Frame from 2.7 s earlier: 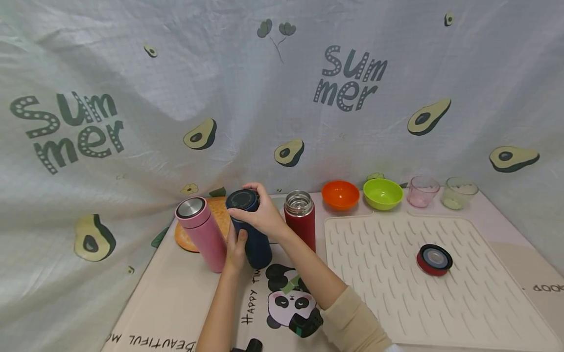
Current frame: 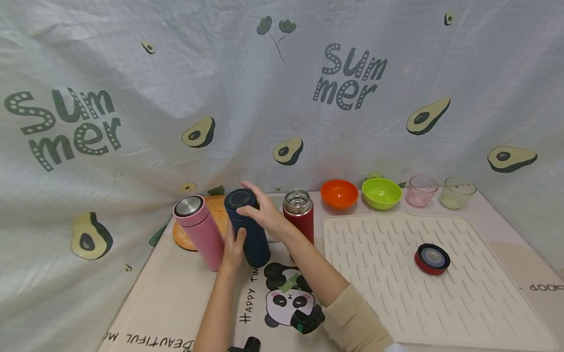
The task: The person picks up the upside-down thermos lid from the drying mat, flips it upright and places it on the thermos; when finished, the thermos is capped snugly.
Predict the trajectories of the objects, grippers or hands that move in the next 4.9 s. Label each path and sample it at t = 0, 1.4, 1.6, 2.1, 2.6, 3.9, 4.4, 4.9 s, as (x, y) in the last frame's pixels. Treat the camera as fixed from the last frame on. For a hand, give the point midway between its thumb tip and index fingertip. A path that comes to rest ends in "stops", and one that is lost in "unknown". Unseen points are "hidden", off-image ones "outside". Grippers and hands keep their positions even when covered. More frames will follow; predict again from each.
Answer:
left hand: (235, 215) (235, 215) (235, 215) (235, 214) (235, 215) (241, 258) (263, 282) (277, 292)
right hand: (236, 196) (234, 198) (234, 200) (233, 199) (235, 200) (287, 249) (356, 254) (423, 251)

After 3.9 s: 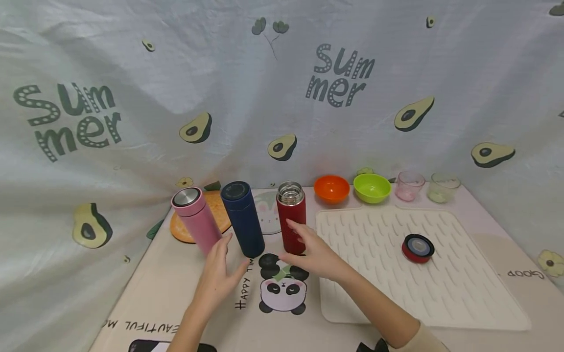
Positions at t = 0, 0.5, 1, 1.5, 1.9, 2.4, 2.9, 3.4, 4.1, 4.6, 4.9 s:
red thermos lid with steel top: (418, 248) (418, 248) (416, 247) (395, 245) (336, 254) (308, 283) (297, 262) (310, 278) (308, 223) (292, 187) (290, 187)
left hand: (237, 247) (257, 270) (270, 279) (286, 279) (307, 267) (310, 274) (298, 261) (314, 286) (281, 224) (288, 206) (290, 204)
right hand: (280, 238) (346, 243) (409, 242) (385, 243) (327, 255) (299, 282) (306, 271) (302, 276) (298, 223) (285, 185) (282, 184)

